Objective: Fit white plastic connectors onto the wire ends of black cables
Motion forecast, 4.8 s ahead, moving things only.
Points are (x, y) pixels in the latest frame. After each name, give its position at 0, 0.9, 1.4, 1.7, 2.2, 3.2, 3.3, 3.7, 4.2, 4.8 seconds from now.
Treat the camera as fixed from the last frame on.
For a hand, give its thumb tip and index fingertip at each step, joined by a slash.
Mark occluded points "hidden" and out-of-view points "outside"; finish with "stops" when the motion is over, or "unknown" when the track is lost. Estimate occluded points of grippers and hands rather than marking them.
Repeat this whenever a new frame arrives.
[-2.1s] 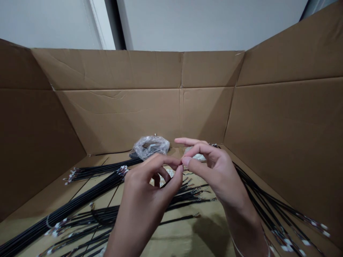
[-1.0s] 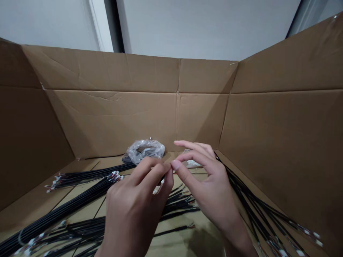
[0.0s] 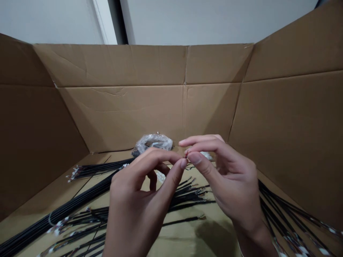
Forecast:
black cable with coloured wires and white connector: (185, 160) (186, 159) (183, 163) (183, 163) (181, 164) (178, 166) (181, 168) (190, 171) (190, 171) (190, 167)
left hand: (181, 160)/(189, 170) (184, 160)/(192, 167) (177, 161)/(180, 167) (180, 158)/(183, 161) (177, 159)/(178, 165) (171, 157)/(185, 160) (174, 160)/(194, 167) (181, 160)/(190, 190) (183, 162)/(194, 185) (181, 165)/(196, 171)
right hand: (185, 152)/(185, 160) (188, 147)/(189, 157) (189, 146)/(189, 156) (189, 147)/(187, 156) (192, 151)/(197, 182) (192, 162)/(200, 189) (194, 164)/(203, 191) (195, 169)/(202, 193) (196, 167)/(205, 196) (190, 158)/(212, 188)

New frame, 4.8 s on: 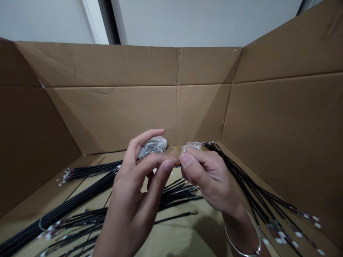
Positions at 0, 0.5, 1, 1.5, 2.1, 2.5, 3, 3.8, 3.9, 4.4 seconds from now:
black cable with coloured wires and white connector: (177, 164) (175, 165) (176, 170) (177, 166) (176, 162) (185, 163) (183, 162) (180, 161) (179, 162) (178, 165)
left hand: (169, 163)/(182, 167) (172, 161)/(177, 166) (178, 167)/(168, 138) (181, 167)/(187, 173) (179, 164)/(182, 174) (183, 174)/(185, 183) (181, 170)/(183, 188) (178, 169)/(179, 190) (178, 167)/(178, 188) (185, 164)/(182, 170)
right hand: (176, 156)/(196, 182) (171, 150)/(192, 177) (181, 149)/(197, 184) (178, 147)/(200, 178) (185, 142)/(195, 173) (203, 129)/(208, 162) (197, 134)/(206, 167) (194, 138)/(206, 174) (191, 143)/(203, 177) (184, 146)/(197, 180)

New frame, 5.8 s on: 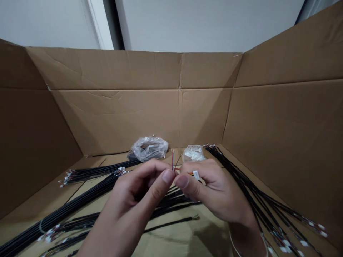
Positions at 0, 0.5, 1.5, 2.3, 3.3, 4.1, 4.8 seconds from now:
black cable with coloured wires and white connector: (175, 174) (175, 180) (165, 165) (161, 169) (170, 168) (180, 168) (177, 158)
left hand: (178, 170)/(188, 180) (175, 175)/(178, 194) (165, 159)/(168, 177) (158, 157)/(156, 194) (170, 167)/(175, 178) (179, 170)/(181, 180) (177, 159)/(178, 173)
right hand: (170, 180)/(199, 199) (195, 160)/(186, 184) (176, 178)/(170, 188) (179, 175)/(177, 182) (184, 155)/(184, 162) (198, 154)/(189, 144) (185, 155)/(184, 159)

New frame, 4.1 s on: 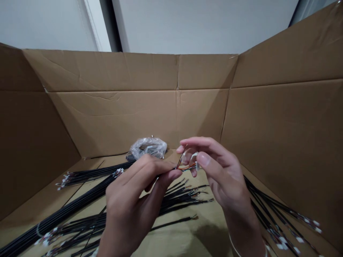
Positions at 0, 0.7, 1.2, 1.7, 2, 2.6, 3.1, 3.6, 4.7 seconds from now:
black cable with coloured wires and white connector: (176, 168) (173, 159) (167, 156) (166, 154) (157, 163) (154, 165) (168, 159) stops
left hand: (175, 170)/(177, 179) (173, 159)/(174, 172) (171, 158)/(171, 151) (173, 154)/(174, 156) (171, 156)/(171, 159) (173, 164)/(175, 168) (169, 163)/(174, 166) (163, 164)/(172, 167) (158, 162)/(171, 165)
right hand: (193, 153)/(184, 144) (181, 155)/(180, 159) (177, 152)/(176, 156) (174, 155)/(174, 156) (178, 153)/(178, 151) (177, 150)/(185, 176) (179, 150)/(186, 174) (178, 152)/(185, 173) (175, 157)/(180, 180)

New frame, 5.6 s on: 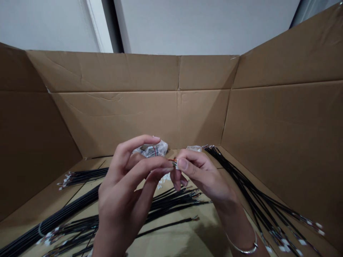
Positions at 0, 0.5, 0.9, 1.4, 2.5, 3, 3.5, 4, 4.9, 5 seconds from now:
black cable with coloured wires and white connector: (168, 160) (169, 161) (168, 162) (168, 162) (168, 160) (148, 167) (157, 157) (156, 176) (152, 176) (152, 176)
left hand: (155, 164)/(170, 169) (155, 163)/(170, 168) (154, 164)/(170, 171) (153, 163)/(169, 168) (160, 161)/(170, 162) (160, 161)/(153, 163) (153, 151)/(158, 156) (168, 164)/(176, 171) (169, 172)/(177, 176) (168, 171)/(177, 176)
right hand: (175, 161)/(177, 181) (174, 162)/(177, 181) (174, 164)/(176, 181) (173, 162)/(176, 181) (172, 167)/(169, 163) (171, 166)/(168, 161) (171, 162)/(169, 156) (175, 160)/(175, 163) (175, 156)/(178, 162) (174, 155)/(178, 161)

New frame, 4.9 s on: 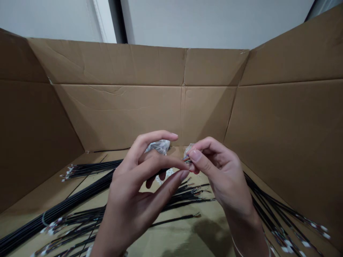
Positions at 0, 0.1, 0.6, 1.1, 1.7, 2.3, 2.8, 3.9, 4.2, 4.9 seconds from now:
black cable with coloured wires and white connector: (162, 171) (162, 171) (177, 157) (175, 157) (175, 157) (175, 156) (175, 156) (176, 157) (176, 157) (175, 154)
left hand: (179, 168)/(189, 173) (178, 167)/(188, 172) (171, 161)/(178, 167) (168, 162)/(175, 168) (167, 161)/(175, 168) (168, 163)/(177, 168) (166, 163)/(175, 168) (167, 166)/(174, 169) (164, 163)/(174, 164) (169, 156)/(176, 161)
right hand: (186, 151)/(189, 158) (186, 151)/(189, 157) (183, 151)/(184, 169) (187, 151)/(188, 172) stops

